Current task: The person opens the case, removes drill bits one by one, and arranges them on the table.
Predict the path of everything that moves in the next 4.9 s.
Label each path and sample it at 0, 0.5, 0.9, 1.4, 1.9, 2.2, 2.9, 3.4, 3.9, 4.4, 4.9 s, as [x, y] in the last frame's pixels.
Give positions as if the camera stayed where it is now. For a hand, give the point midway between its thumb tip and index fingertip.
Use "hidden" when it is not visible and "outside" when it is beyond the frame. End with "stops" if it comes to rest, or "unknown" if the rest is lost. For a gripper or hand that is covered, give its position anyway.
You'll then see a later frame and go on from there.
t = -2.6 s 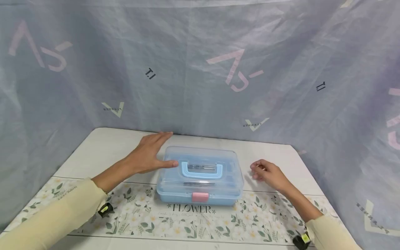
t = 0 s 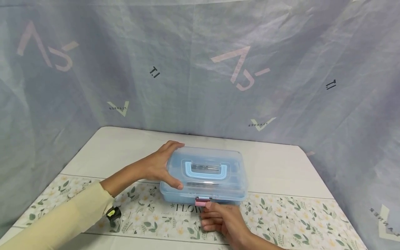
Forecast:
left hand: [185, 164] [179, 158] [171, 160] [169, 166] [170, 167] [170, 167] [170, 166] [171, 155] [171, 148] stops
right hand: [205, 206] [223, 219] [247, 203] [247, 179] [244, 181] [244, 181] [245, 181] [247, 172] [246, 169] [247, 165] [247, 164]

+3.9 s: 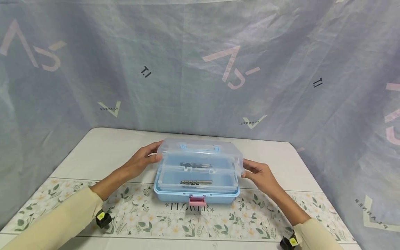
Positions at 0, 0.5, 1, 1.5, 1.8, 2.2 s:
left hand: [164, 147] [164, 145] [165, 146] [164, 164] stops
right hand: [239, 166] [240, 162] [240, 161] [239, 161] [241, 155] [238, 141]

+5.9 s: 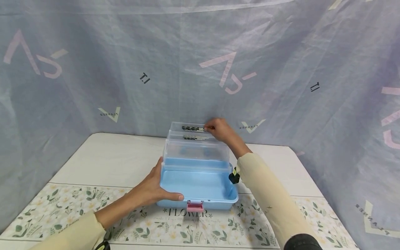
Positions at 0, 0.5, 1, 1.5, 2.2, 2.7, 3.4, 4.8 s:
dark twist drill bit: [194, 128] [195, 129] [195, 129] [196, 127] [210, 126] [233, 126] [246, 138] [249, 150]
right hand: [205, 130] [205, 130] [205, 131] [207, 129] [224, 128] [247, 128] [257, 140] [260, 150]

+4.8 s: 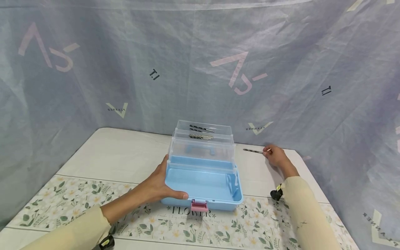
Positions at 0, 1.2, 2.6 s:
right hand: [266, 152] [238, 129] [211, 132]

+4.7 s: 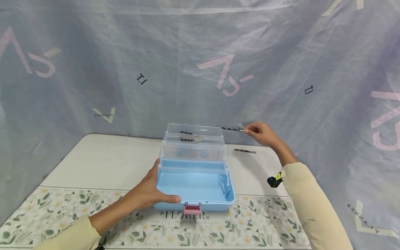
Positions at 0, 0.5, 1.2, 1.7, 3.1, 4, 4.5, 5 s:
black and silver twist drill bit: [234, 129] [242, 141] [244, 154] stops
right hand: [246, 132] [254, 144] [254, 155] [257, 156] [254, 147] [223, 130] [205, 129] [198, 133]

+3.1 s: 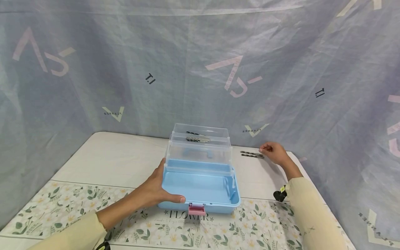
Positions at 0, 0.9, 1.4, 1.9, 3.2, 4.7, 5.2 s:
thin black and silver drill bit: [197, 133] [197, 133] [197, 133] [197, 134] [199, 128] [231, 140] [250, 148]
right hand: [261, 150] [229, 132] [212, 130] [205, 134] [207, 132] [243, 144] [258, 152]

